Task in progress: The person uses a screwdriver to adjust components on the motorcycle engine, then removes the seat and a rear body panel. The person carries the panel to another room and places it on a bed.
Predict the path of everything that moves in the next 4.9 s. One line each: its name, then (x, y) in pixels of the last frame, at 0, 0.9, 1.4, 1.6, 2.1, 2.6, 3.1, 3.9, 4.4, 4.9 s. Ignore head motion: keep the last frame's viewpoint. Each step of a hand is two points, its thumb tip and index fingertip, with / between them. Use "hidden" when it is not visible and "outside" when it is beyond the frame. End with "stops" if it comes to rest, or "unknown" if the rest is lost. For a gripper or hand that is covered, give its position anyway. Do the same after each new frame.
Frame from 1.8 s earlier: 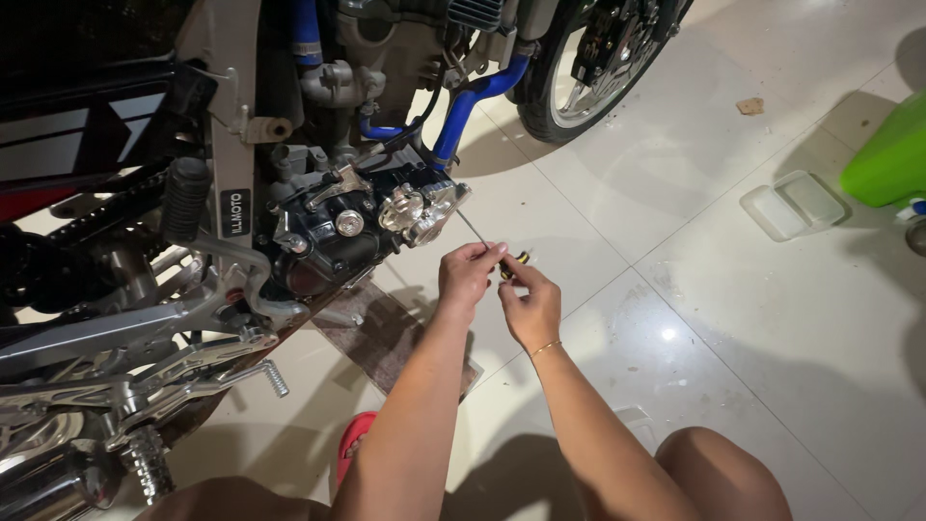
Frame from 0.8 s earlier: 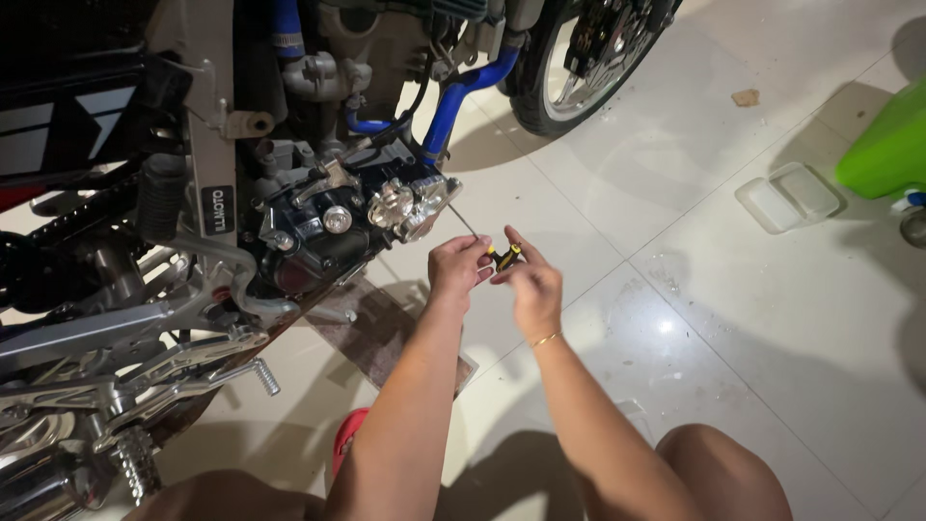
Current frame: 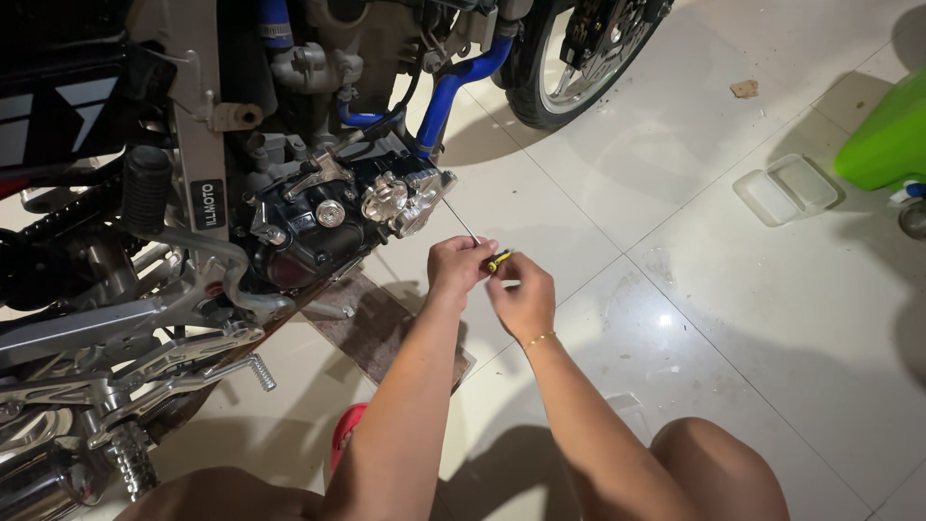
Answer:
yellow and black handled screwdriver: (491, 259) (484, 262) (485, 254) (487, 257) (483, 259) (479, 271) (488, 276) (490, 227) stops
small silver bolt: (438, 195) (439, 196) (442, 196) (440, 196) (440, 195) (448, 205) (509, 238) (567, 205) (551, 213) (545, 210)
left hand: (494, 242)/(491, 245) (493, 245)/(483, 250) (492, 233)/(491, 233) (497, 239)/(489, 253) (479, 250)/(480, 239) (481, 254)/(481, 250) (489, 281)/(495, 276) (544, 231)/(537, 198) (548, 231)/(546, 198) (539, 228)/(537, 213)
right hand: (498, 272)/(504, 273) (504, 269)/(505, 277) (481, 264)/(487, 269) (494, 273)/(493, 249) (491, 265)/(477, 286) (496, 294)/(490, 274) (504, 245)/(503, 234) (586, 182)/(558, 212) (568, 187)/(555, 221) (563, 195)/(548, 236)

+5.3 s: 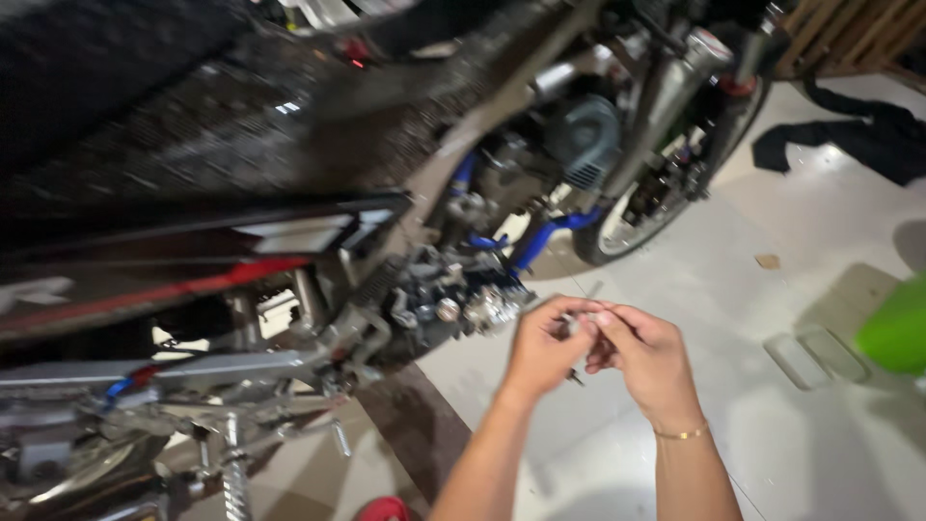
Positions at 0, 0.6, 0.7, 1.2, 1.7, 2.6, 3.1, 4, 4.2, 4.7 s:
yellow and black handled screwdriver: (569, 324) (504, 212) (458, 179) (272, 26) (278, 137) outside outside outside outside outside
small silver bolt: (592, 317) (498, 153) (472, 106) hidden hidden hidden hidden hidden hidden hidden
left hand: (593, 324)/(598, 310) (495, 161)/(510, 141) (446, 126)/(449, 101) outside/(335, 13) (312, 116)/(333, 128) outside outside outside outside outside
right hand: (609, 314)/(589, 311) (536, 169)/(524, 154) (480, 113)/(461, 104) outside (329, 29)/(332, 10) (265, 240)/(279, 240) (222, 198)/(294, 194) unknown

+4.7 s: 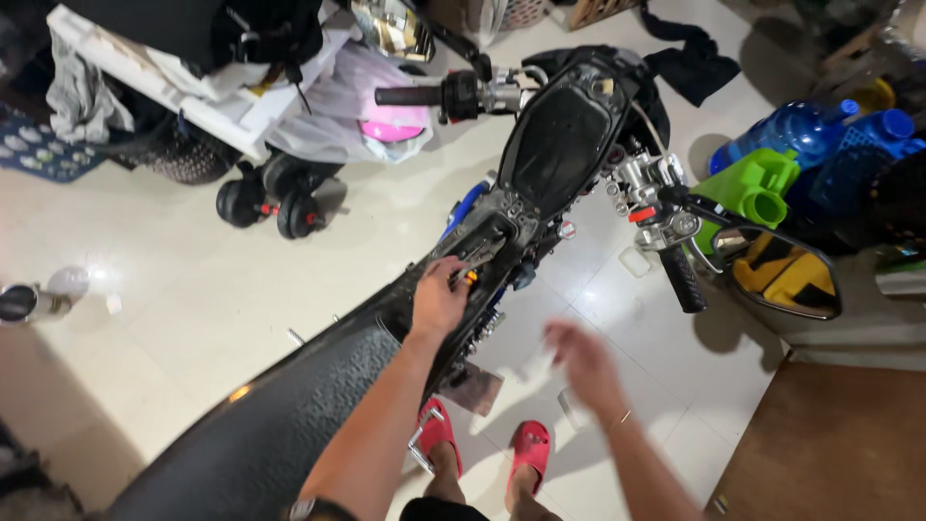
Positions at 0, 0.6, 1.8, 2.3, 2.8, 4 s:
black storage compartment lid: (561, 133) (478, 193) (464, 247) (461, 255) (464, 255) (579, 131)
bunch of keys: hidden hidden (455, 234) (453, 244) (466, 227) (589, 388)
left hand: (463, 279)/(464, 264) (488, 213)/(462, 184) (452, 265)/(419, 220) (446, 276)/(412, 233) (444, 282)/(420, 252) (584, 178)/(580, 110)
right hand: (565, 334)/(548, 327) (526, 167)/(507, 179) (477, 231)/(469, 216) (464, 251)/(481, 236) (476, 223)/(474, 219) (588, 380)/(578, 375)

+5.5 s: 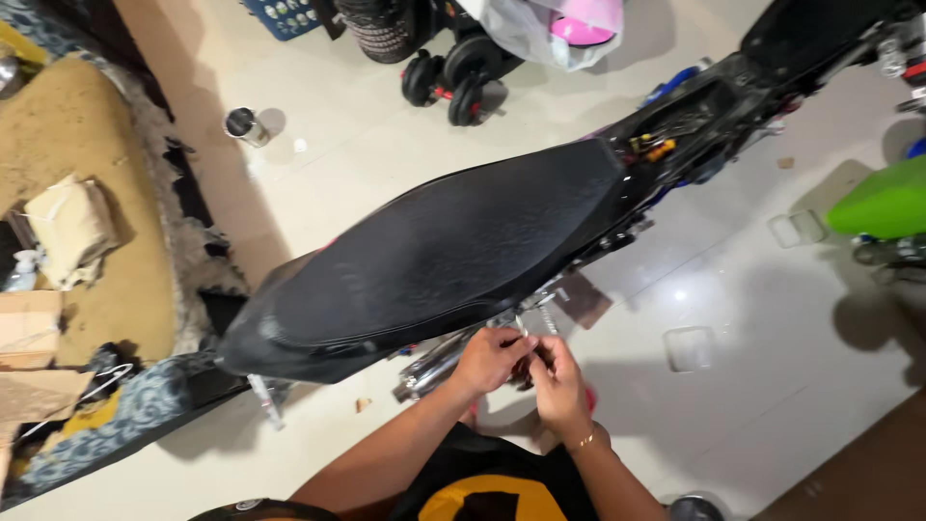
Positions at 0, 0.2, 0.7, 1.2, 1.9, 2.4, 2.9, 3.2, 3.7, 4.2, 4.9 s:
bunch of keys: (525, 355) (482, 399) (444, 472) (236, 435) (169, 357) (217, 280) (315, 259) (322, 273) (334, 265) (333, 271) (335, 263)
left hand: (533, 336)/(532, 351) (482, 375)/(486, 387) (438, 470)/(454, 463) (233, 435)/(245, 439) (187, 325)/(191, 339) (223, 264)/(232, 266) (311, 255)/(315, 260) (320, 269)/(328, 274) (333, 260)/(341, 267) (334, 264)/(342, 270) (341, 252)/(347, 255)
right hand: (529, 353)/(527, 343) (485, 392)/(482, 384) (446, 460)/(449, 458) (251, 432)/(252, 433) (199, 357)/(208, 348) (174, 278)/(183, 269) (272, 234)/(307, 219) (261, 258)/(324, 214) (272, 251)/(312, 217) (273, 250)/(311, 217) (269, 244)/(310, 213)

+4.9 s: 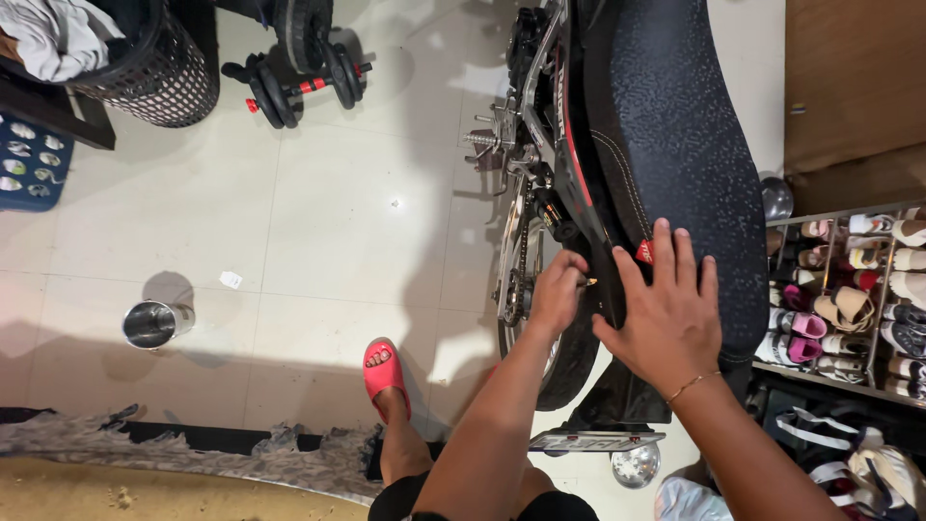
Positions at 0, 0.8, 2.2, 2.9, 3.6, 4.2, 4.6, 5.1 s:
bunch of keys: (583, 282) (548, 281) (560, 286) hidden hidden (554, 275) stops
black motorcycle seat: (677, 159) (674, 153) (782, 90) (862, 46) outside outside outside outside
left hand: (575, 269)/(582, 265) (560, 291)/(560, 277) (581, 295)/(576, 262) (814, 131)/outside outside outside outside (599, 80)/(627, 56)
right hand: (598, 318)/(620, 244) (675, 340)/(753, 277) (925, 243)/outside outside outside (659, 69)/(696, 64) (617, 45)/(651, 50) (619, 105)/(634, 111)

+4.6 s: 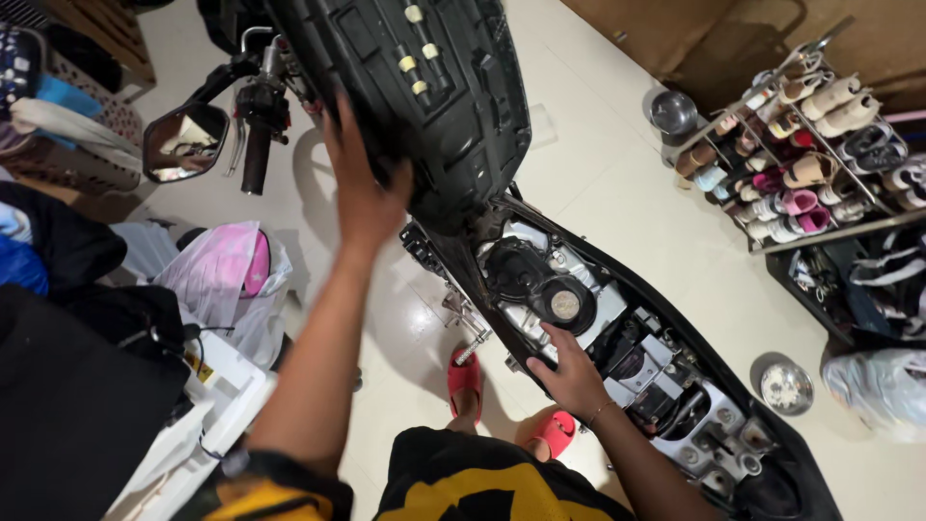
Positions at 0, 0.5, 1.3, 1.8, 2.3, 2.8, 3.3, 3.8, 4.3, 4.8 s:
black motorcycle seat: (412, 87) (429, 152) stops
left hand: (403, 168)/(342, 101) (539, 380)/(535, 337) (640, 493)/(630, 478) (645, 495)/(634, 477) (541, 444)/(538, 433) (400, 368)/(401, 362) (437, 374)/(436, 366) (477, 344)/(475, 340) (485, 344)/(480, 343) (500, 325)/(500, 320)
right hand: (530, 360)/(545, 322) (567, 388)/(573, 360) outside outside (597, 491)/(590, 483) (563, 286)/(566, 279) (555, 256)/(553, 237) (552, 235)/(554, 235) (552, 238)/(554, 232) (570, 238)/(569, 238)

